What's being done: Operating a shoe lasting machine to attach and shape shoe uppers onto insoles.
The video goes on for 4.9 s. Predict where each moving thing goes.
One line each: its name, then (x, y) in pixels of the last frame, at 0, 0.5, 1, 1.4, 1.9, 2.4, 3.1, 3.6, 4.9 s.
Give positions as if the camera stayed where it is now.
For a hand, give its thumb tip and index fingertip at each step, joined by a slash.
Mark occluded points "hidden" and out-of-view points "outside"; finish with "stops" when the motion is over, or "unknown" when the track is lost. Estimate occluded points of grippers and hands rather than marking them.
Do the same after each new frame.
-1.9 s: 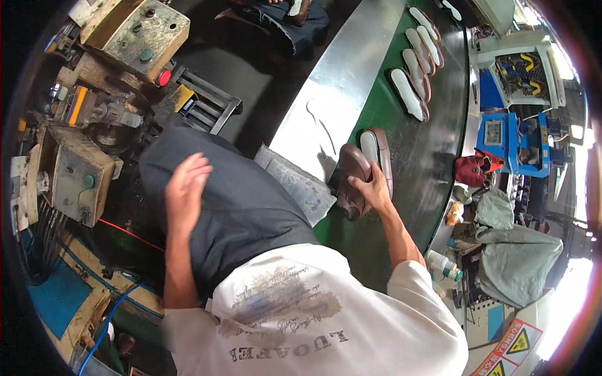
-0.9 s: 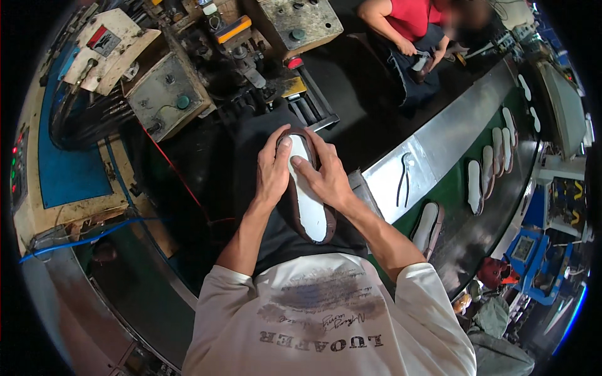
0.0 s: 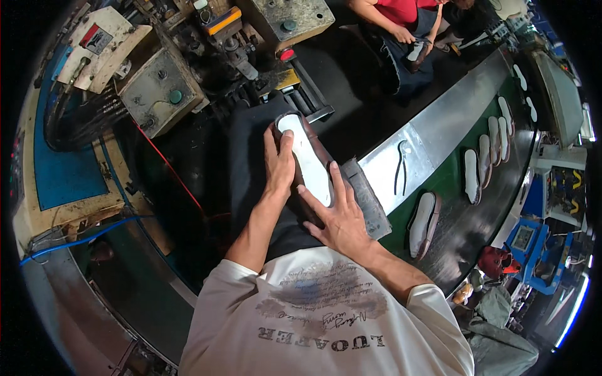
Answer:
brown leather shoe with white insole: (306, 162) (294, 135) outside outside outside outside hidden hidden hidden
brown leather shoe with white insole: (424, 224) (424, 224) (424, 224) (424, 224) (424, 224) (424, 224) (424, 224) (415, 229) (294, 174)
left hand: (287, 132)/(278, 123) (254, 103)/(253, 91) (278, 95)/(278, 93) (256, 122)/(248, 110) (254, 121)/(249, 113) (257, 121)/(254, 115) (238, 115)/(238, 109) (274, 122)/(279, 107) (278, 142)/(276, 116)
right hand: (311, 223)/(304, 183) (314, 202)/(298, 176) (213, 25)/outside (201, 47)/(184, 13) (177, 14)/outside (160, 5)/outside (393, 201)/(403, 192) (410, 229)/(428, 223) (284, 162)/(298, 117)

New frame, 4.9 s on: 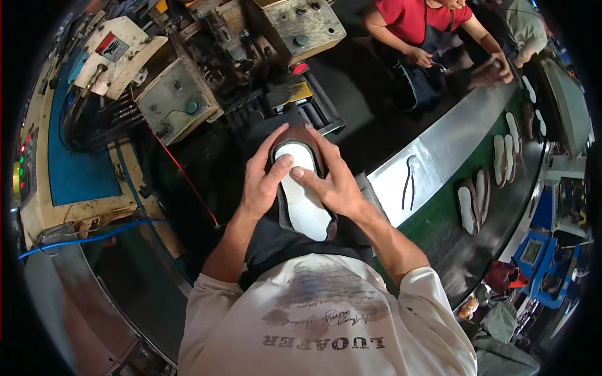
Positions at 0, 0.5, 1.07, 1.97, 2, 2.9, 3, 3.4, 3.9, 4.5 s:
brown leather shoe with white insole: hidden hidden hidden (206, 17) (206, 17) (206, 17) (212, 12) (161, 45) (195, 176) (233, 144)
brown leather shoe with white insole: (303, 186) (294, 184) (311, 184) (313, 183) (313, 182) (337, 143) (340, 119) outside (204, 12) outside
left hand: (288, 155)/(287, 129) (270, 160)/(272, 136) (289, 147)/(292, 129) (307, 214)/(302, 185) (306, 213)/(303, 185) (206, 66)/(210, 63) (192, 31)/(201, 30) (132, 96)/(184, 70) (182, 205)/(206, 183) (222, 171)/(229, 148)
right hand: (294, 174)/(309, 130) (314, 168)/(313, 128) (303, 158)/(305, 120) (335, 221)/(331, 184) (330, 227)/(326, 186) (345, 208)/(337, 181) (347, 188)/(340, 159) (244, 53)/(223, 22) (221, 57)/(200, 32) (195, 21)/(181, 3)

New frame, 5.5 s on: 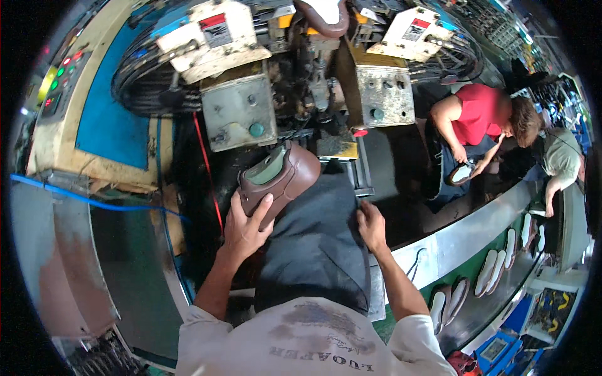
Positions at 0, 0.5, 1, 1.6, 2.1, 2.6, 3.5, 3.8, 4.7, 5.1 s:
brown leather shoe with white insole: (277, 180) (191, 254) hidden hidden hidden hidden hidden hidden hidden hidden
brown leather shoe with white insole: (439, 308) (439, 308) (439, 308) (438, 305) (425, 302) (390, 261) (356, 284) (366, 281) (374, 268) (373, 269)
left hand: (267, 221)/(265, 194) (205, 255)/(176, 240) (170, 220)/(169, 210) (295, 212)/(299, 203) (391, 269)/(397, 256) (350, 237)/(363, 223) (340, 232)/(340, 202) (346, 239)/(344, 209) (348, 226)/(349, 205) (341, 230)/(344, 211)
right hand: (356, 209)/(360, 198) (359, 221)/(362, 210) (377, 252)/(379, 245) (424, 316)/(443, 309) (409, 301)/(415, 298) (364, 258)/(382, 232) (327, 269)/(353, 230) (331, 254)/(354, 215) (342, 241)/(353, 204) (353, 238)/(357, 208)

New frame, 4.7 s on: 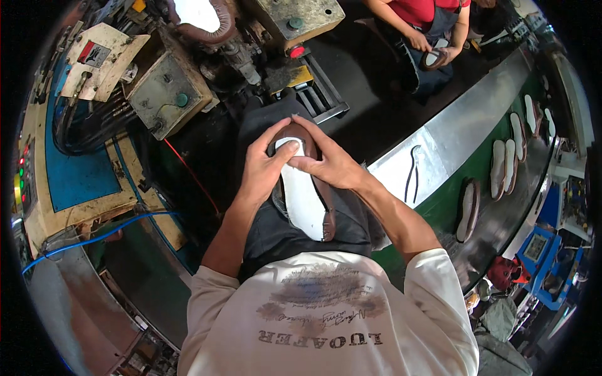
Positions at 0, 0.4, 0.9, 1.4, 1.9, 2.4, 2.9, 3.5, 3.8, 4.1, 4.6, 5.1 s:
brown leather shoe with white insole: (199, 15) (199, 15) (199, 15) (199, 15) (199, 15) (202, 10) (163, 163) (202, 195) (212, 173) (223, 150) (209, 120) (254, 119)
brown leather shoe with white insole: (304, 183) (308, 186) (308, 179) (297, 176) (290, 173) outside outside outside outside outside hidden hidden
left hand: (294, 145)/(291, 122) (291, 153)/(291, 131) (304, 191)/(295, 163) (299, 192)/(300, 168) (279, 127)/(280, 121) (183, 7)/(197, 8) (132, 185)/(179, 146) (179, 200)/(211, 183) (190, 174)/(219, 165) (205, 152)/(225, 142) (193, 125)/(212, 114) (226, 151)/(233, 115)
right hand: (292, 165)/(293, 119) (305, 158)/(305, 123) (323, 189)/(335, 156) (322, 230)/(301, 196) (330, 223)/(310, 207) (316, 131)/(299, 93) (206, 46)/(180, 24) (205, 45)/(183, 20) (187, 19)/outside (178, 2)/outside (175, 13)/outside (271, 130)/(268, 113)

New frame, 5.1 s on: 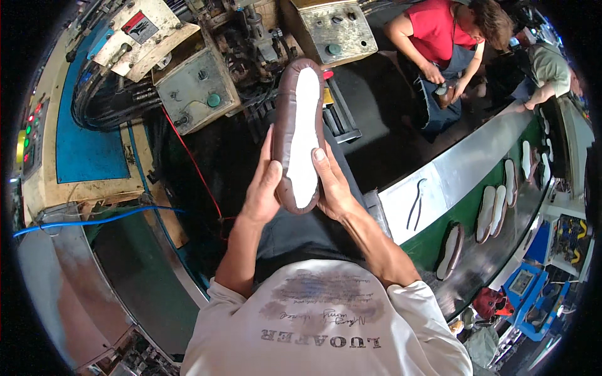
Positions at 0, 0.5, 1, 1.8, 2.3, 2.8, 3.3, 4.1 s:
brown leather shoe with white insole: (299, 136) (265, 164) (221, 210) (219, 205) hidden hidden hidden hidden
brown leather shoe with white insole: (451, 251) (451, 251) (451, 251) (451, 251) (451, 251) (440, 255) (442, 234) (309, 202)
left hand: (274, 161)/(276, 127) (258, 196)/(248, 156) (226, 240)/(211, 211) (225, 236)/(215, 205) (129, 259)/(122, 251) (174, 204)/(175, 196) (382, 217)/(382, 183) (299, 170)/(303, 144)
right hand: (315, 150)/(306, 132) (286, 184)/(285, 156) (238, 211)/(233, 201) (239, 230)/(238, 200) (339, 189)/(333, 182) (434, 256)/(451, 251) (458, 236)/(454, 228) (313, 184)/(326, 151)

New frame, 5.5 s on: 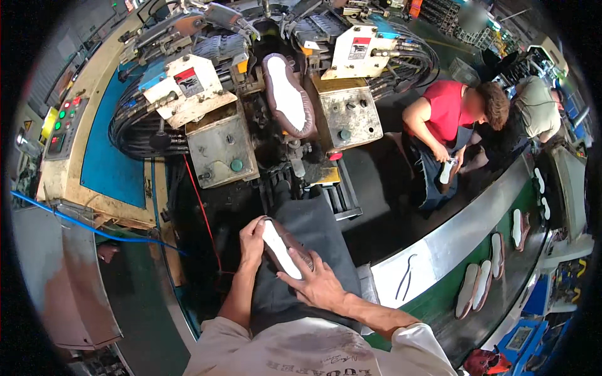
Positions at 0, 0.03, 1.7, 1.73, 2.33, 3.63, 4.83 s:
brown leather shoe with white insole: (288, 96) (288, 96) (229, 229) (229, 229) (247, 232) (275, 207) (258, 222)
brown leather shoe with white insole: (284, 249) (285, 248) (280, 63) (281, 64) (271, 41) hidden hidden
left hand: (262, 221)/(267, 218) (263, 220)/(267, 217) (199, 224)/(237, 221) (200, 225)/(237, 222) (223, 223)/(254, 221) (259, 201)/(284, 199) (257, 270)/(257, 226)
right hand: (299, 291)/(280, 275) (300, 290)/(280, 274) (276, 128)/(270, 98) (276, 129)/(270, 99) (263, 93)/(263, 63) (317, 223)/(313, 211) (272, 256)/(286, 227)

